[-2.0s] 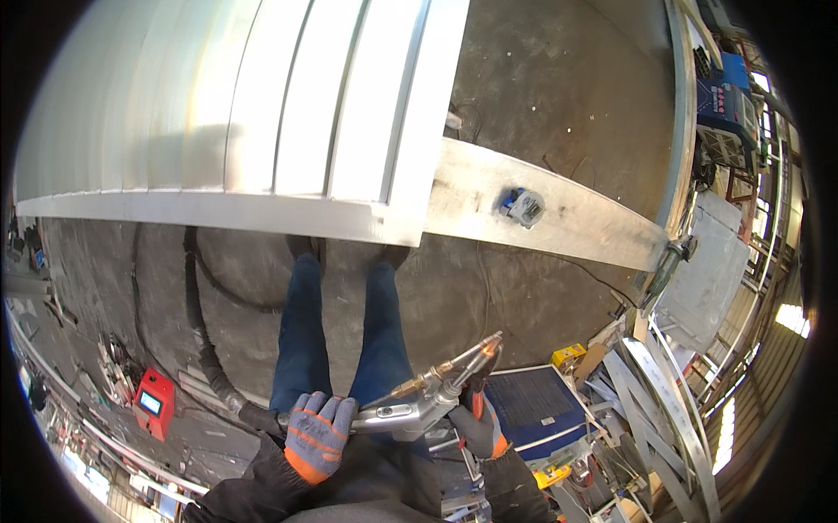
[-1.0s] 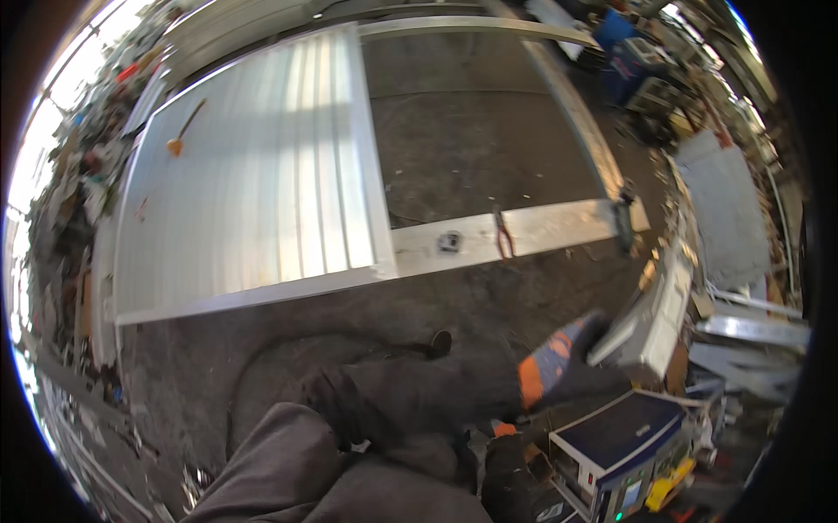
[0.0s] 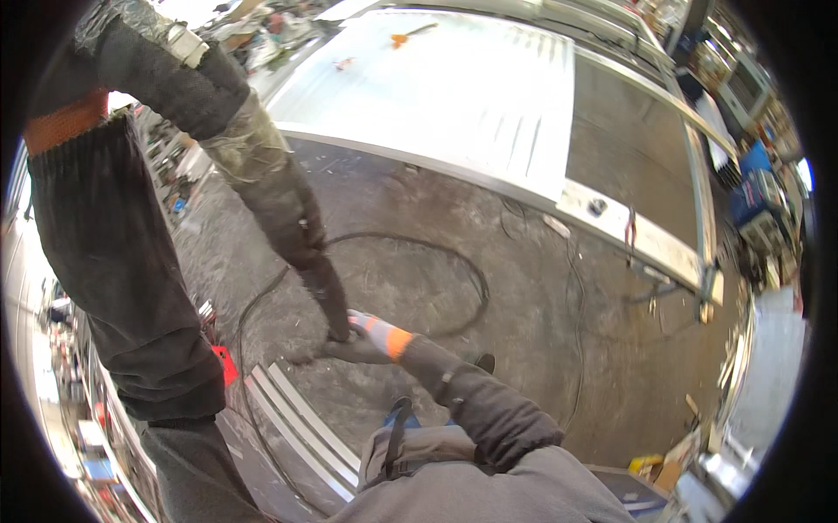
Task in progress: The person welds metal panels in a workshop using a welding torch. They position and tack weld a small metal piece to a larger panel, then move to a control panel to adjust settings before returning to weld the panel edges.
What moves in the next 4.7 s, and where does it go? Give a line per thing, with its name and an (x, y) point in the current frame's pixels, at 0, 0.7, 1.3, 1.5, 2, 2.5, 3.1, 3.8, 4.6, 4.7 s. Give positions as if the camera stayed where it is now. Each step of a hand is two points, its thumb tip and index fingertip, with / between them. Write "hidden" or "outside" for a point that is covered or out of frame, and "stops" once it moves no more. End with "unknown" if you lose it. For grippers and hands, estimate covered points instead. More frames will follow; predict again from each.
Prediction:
left hand: (144, 14)/outside (496, 99)/(497, 64) outside outside unknown
right hand: (335, 351)/(337, 340) (591, 522)/(587, 517) outside outside unknown

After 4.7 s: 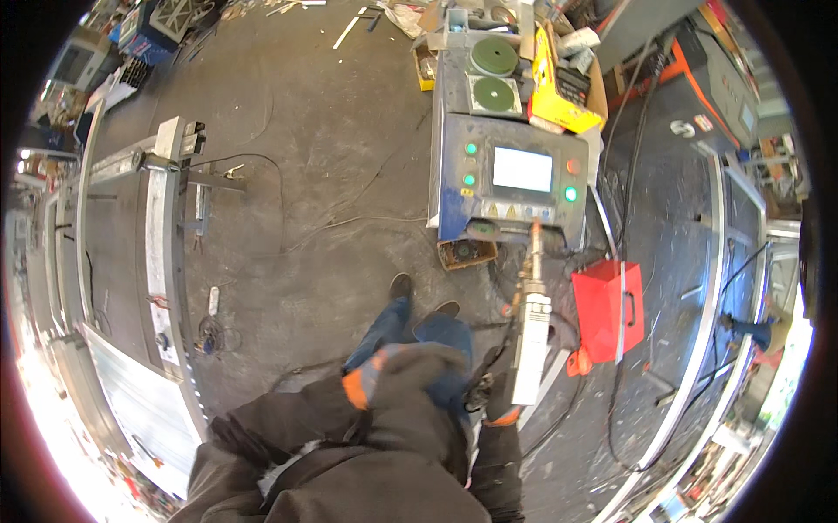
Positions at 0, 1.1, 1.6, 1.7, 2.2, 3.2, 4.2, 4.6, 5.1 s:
silver welding torch with black cable: (532, 343) (469, 337) (450, 326) (448, 320) (461, 316) (429, 316) (444, 328) stops
left hand: (423, 378)/(440, 372) (449, 379)/(442, 360) (429, 355)/(434, 347) (429, 351)/(434, 342) (443, 350)/(441, 341) stops
right hand: (496, 371)/(493, 362) (439, 356)/(445, 342) (428, 348)/(433, 335) (429, 343)/(435, 329) (442, 340)/(445, 328) (540, 208)/(538, 188) (560, 208)/(554, 201) (544, 207)/(540, 184) (544, 210)/(543, 186)

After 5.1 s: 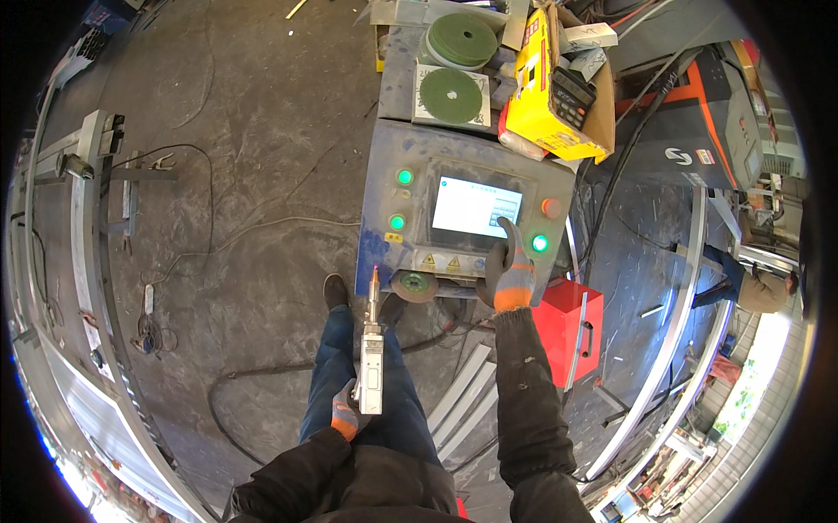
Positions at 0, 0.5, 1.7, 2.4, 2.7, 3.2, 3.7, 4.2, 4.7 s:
silver welding torch with black cable: (371, 369) (373, 368) (389, 368) (377, 369) stops
left hand: (371, 392)/(367, 377) (358, 384)/(365, 375) (375, 390)/(376, 381) (355, 383)/(370, 376) (359, 384)/(366, 375) (367, 391)/(370, 377) (354, 381)/(366, 374) (370, 391)/(370, 379) (353, 380)/(363, 373)
right hand: (501, 253)/(503, 222) (512, 257)/(513, 231) (518, 260)/(519, 232) (496, 242)/(494, 211) (508, 240)/(509, 209) (515, 252)/(516, 227) (500, 254)/(500, 224) (499, 247)/(500, 217) (510, 258)/(513, 231)

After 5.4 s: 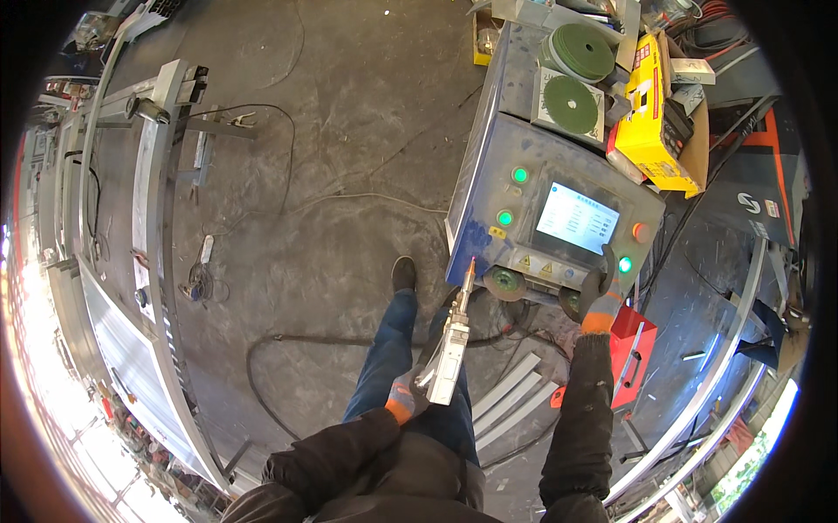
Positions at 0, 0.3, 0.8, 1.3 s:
left hand: (427, 377)/(432, 368) (415, 365)/(428, 363) stops
right hand: (601, 273)/(608, 248) (595, 273)/(604, 245) (584, 253)/(589, 222) (587, 253)/(594, 222)

